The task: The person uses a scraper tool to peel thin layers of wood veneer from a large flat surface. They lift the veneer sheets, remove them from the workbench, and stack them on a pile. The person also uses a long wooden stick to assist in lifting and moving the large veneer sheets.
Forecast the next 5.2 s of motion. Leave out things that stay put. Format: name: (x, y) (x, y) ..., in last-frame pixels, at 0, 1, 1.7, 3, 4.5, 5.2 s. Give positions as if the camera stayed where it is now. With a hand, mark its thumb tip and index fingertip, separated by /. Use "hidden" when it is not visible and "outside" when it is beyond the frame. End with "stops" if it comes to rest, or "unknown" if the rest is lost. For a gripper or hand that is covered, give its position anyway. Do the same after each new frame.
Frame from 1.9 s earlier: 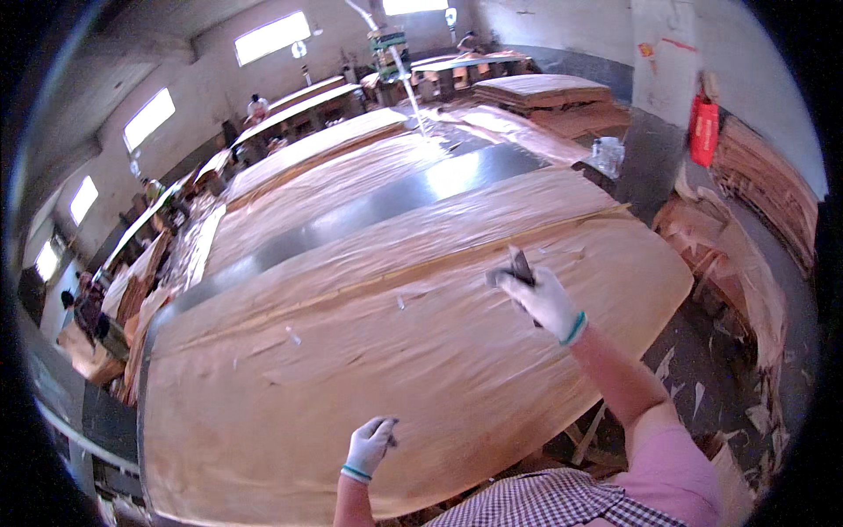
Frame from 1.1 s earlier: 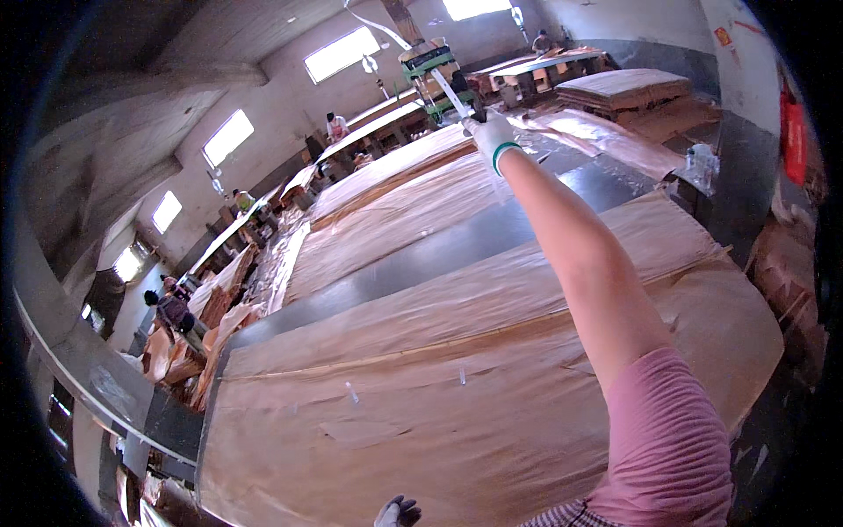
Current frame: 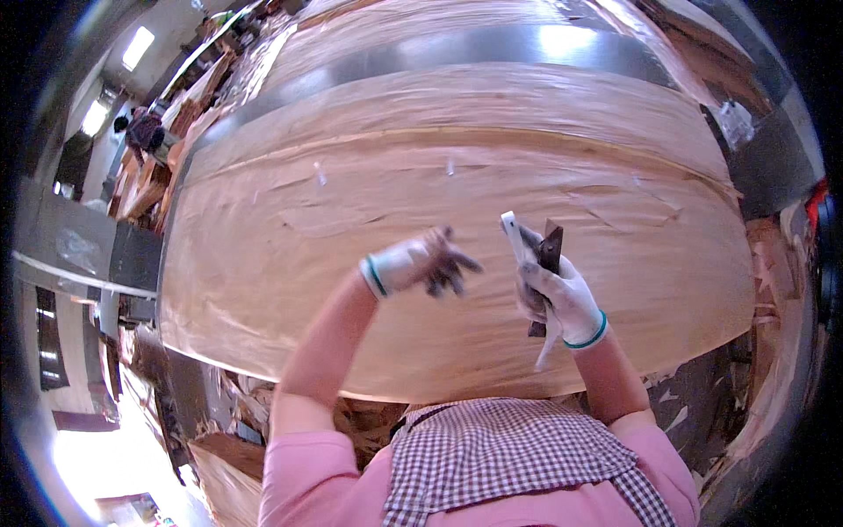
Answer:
dark scraper knife: (547, 270) (311, 293) (328, 251) (567, 373) (595, 248) (677, 231)
white tape strip: (529, 274) (300, 269) (307, 257) (554, 390) (591, 223) (680, 210)
left hand: (441, 219)/(470, 259) (296, 206)/(297, 201) (313, 227)/(313, 212) outside (568, 198)/(564, 178) (658, 212)/(655, 198)
right hand: (523, 273)/(507, 247) (300, 280)/(301, 284) (317, 233)/(314, 235) (550, 372)/(545, 367) (584, 225)/(579, 233) (671, 215)/(668, 223)

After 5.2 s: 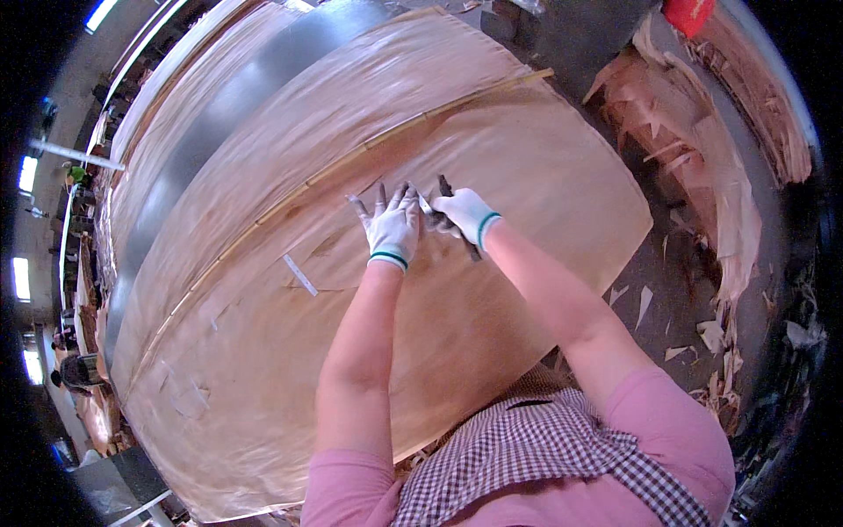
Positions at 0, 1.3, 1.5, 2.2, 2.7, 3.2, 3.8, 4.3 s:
dark scraper knife: (456, 215) (258, 124) (160, 135) (391, 267) (416, 243) (515, 309) (680, 303) (676, 218)
white tape strip: (99, 161) (136, 184) (168, 203) (342, 247) (384, 248) hidden hidden hidden
left hand: (418, 209)/(411, 189) (107, 144)/(120, 132) (128, 162)/(143, 146) (329, 239)/(314, 224) (359, 244)/(353, 222) (405, 279)/(391, 254) (556, 213)/(534, 188) (565, 225)/(546, 199)
right hand: (435, 203)/(436, 215) (214, 111)/(223, 119) (88, 148)/(104, 149) (361, 256)/(364, 265) (390, 248)/(404, 260) (509, 322)/(519, 328) (676, 309)/(672, 313) (674, 222)/(666, 224)

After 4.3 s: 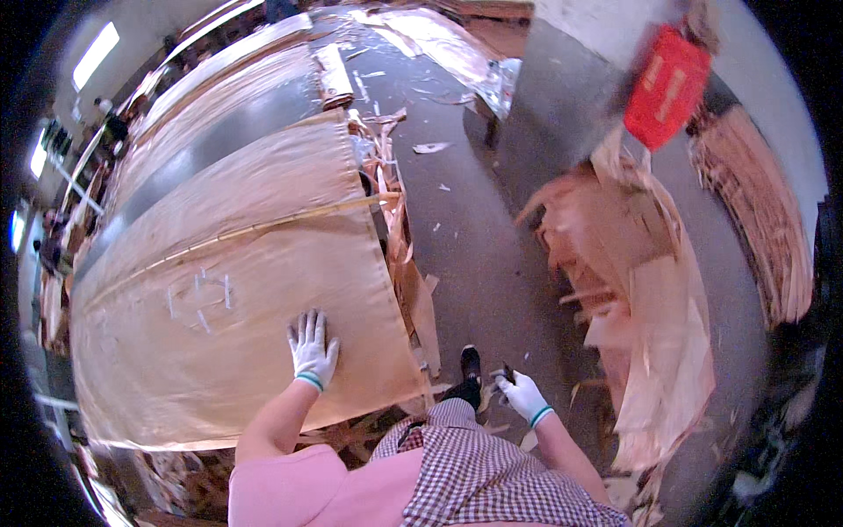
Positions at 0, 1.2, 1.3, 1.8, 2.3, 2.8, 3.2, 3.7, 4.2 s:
dark scraper knife: (508, 375) (381, 103) (393, 91) (416, 99) (460, 137) (479, 181) (463, 198) (443, 220) (456, 244)
long bamboo stick: (217, 240) (270, 155) (250, 134) (278, 120) (292, 173) (401, 216) (316, 247) (434, 246) (440, 275)
large taped veneer sheet: (237, 283) (237, 283) (224, 287) (192, 317) (189, 293) (212, 272) (215, 284) (236, 286) (238, 306)
left hand: (334, 344)/(319, 316) (357, 163)/(337, 157) (347, 162)/(327, 158) (202, 158)/(201, 161) (260, 89)/(240, 100) (319, 105)/(310, 94) (336, 110)/(327, 101) (352, 125)/(345, 118) (381, 181)/(331, 194)
right hand: (499, 380)/(494, 378) (383, 112)/(384, 115) (396, 97)/(397, 98) (417, 110)/(420, 108) (463, 145)/(463, 145) (478, 189)/(481, 194) (426, 242)/(425, 239) (455, 233)/(456, 227) (467, 262)/(469, 261)

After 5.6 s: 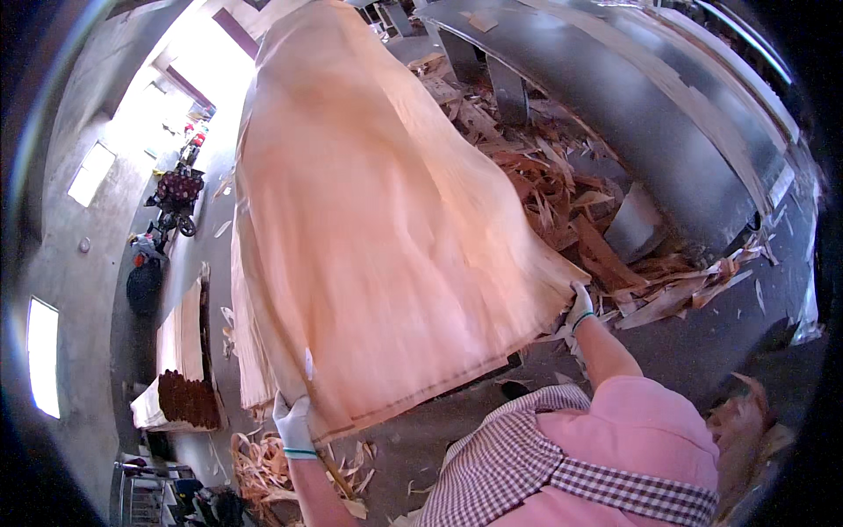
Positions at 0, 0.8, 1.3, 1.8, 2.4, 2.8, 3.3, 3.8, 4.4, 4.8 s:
dark scraper knife: hidden (476, 312) (480, 319) (476, 322) (488, 317) (485, 326) (489, 318) (494, 310) (489, 360) (421, 404)
long bamboo stick: (337, 480) (272, 415) (291, 402) (294, 422) hidden hidden hidden hidden (296, 404) (296, 404)
large taped veneer sheet: (375, 237) (303, 243) (327, 255) (325, 256) (346, 270) (328, 260) (330, 278) (341, 301) (343, 299) (355, 296)
left hand: (305, 398)/(297, 383) (262, 357)/(258, 349) (284, 351)/(280, 344) (290, 382)/(288, 382) (286, 381)/(286, 382) (288, 384)/(288, 384) (291, 378)/(290, 378) (289, 388)/(288, 385) (361, 362)/(360, 357) (349, 339)/(351, 337)
right hand: (578, 282)/(568, 287) (465, 311)/(469, 307) (467, 317)/(471, 319) (467, 317)/(468, 320) (477, 312)/(483, 314) (476, 318)/(479, 323) (475, 305)/(488, 305) (483, 308)/(487, 310) (497, 349)/(488, 352) (410, 405)/(410, 411)

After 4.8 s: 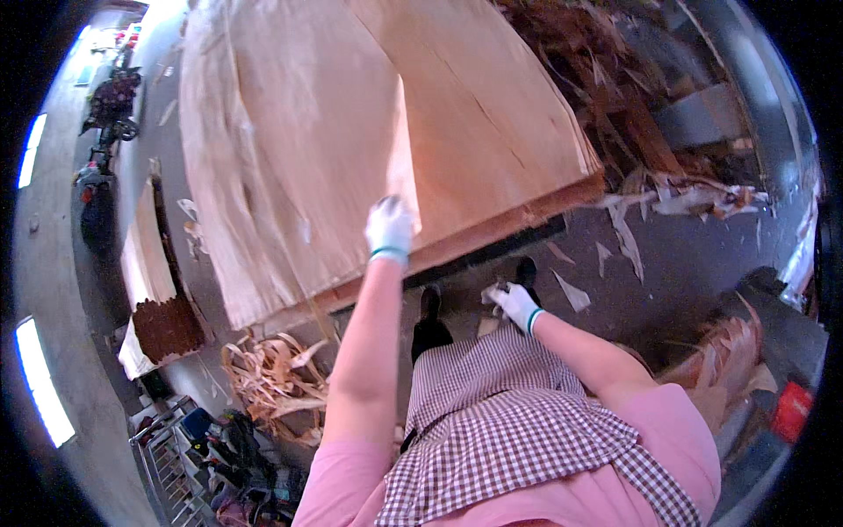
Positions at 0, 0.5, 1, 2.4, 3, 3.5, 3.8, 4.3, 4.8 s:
dark scraper knife: (501, 287) (364, 339) (351, 326) hidden hidden (563, 395) (635, 381) (763, 235) (762, 144)
long bamboo stick: (316, 316) (316, 316) (263, 218) (241, 189) (432, 334) (370, 271) (602, 101) (743, 73) (701, 1)
large taped veneer sheet: (375, 138) (334, 96) stops
left hand: (398, 204)/(394, 199) (193, 323)/(192, 310) (313, 366)/(311, 361) (343, 350)/(344, 347) (448, 343)/(453, 348) (460, 309)/(463, 315) (647, 242)/(643, 241) (635, 185)/(625, 183) (597, 90)/(588, 94)
right hand: (487, 290)/(483, 297) (343, 315)/(347, 321) (339, 335)/(346, 329) (436, 419)/(439, 413) (506, 427)/(512, 419) (556, 404)/(559, 393) (625, 383)/(633, 374) (761, 236)/(761, 233) (759, 145)/(758, 142)

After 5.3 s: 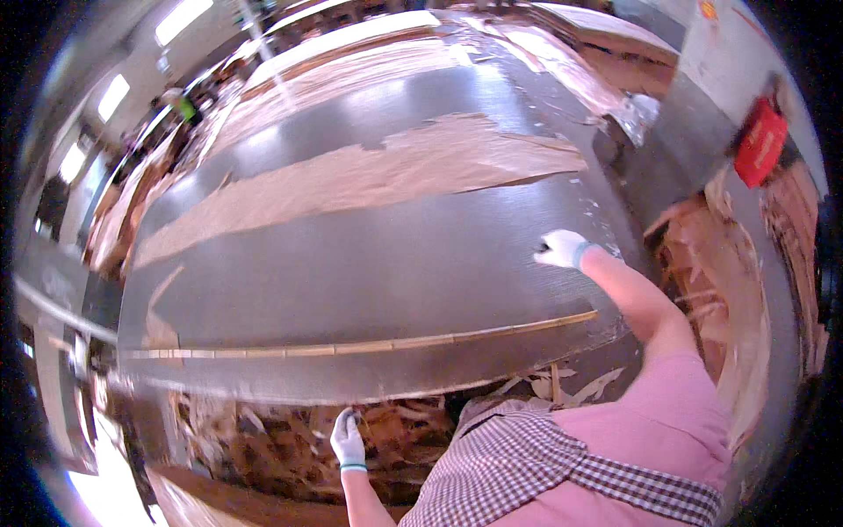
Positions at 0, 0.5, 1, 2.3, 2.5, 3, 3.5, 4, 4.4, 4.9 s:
dark scraper knife: (543, 246) (408, 217) (381, 165) (467, 346) (461, 354) (452, 295) (409, 308) (266, 230) (273, 318) (317, 347)
long narrow veneer strip: (362, 178) (362, 178) (362, 178) (297, 195) (270, 208) (311, 249) (302, 255) (271, 260) stops
left hand: (351, 419)/(351, 412) (308, 267)/(310, 259) (375, 179)/(371, 164) (334, 210)/(337, 204) (314, 234)/(317, 226) (391, 296)/(399, 267) (259, 270)/(260, 256) (262, 242)/(259, 226) (258, 241)/(259, 228) (226, 276)/(228, 270)
right hand: (538, 260)/(546, 254) (407, 225)/(410, 231) (382, 171)/(391, 175) (461, 357)/(465, 365) (447, 366)/(451, 368) (434, 298)/(431, 288) (399, 312)/(398, 318) (264, 241)/(273, 242) (270, 325)/(281, 328) (309, 356)/(317, 363)

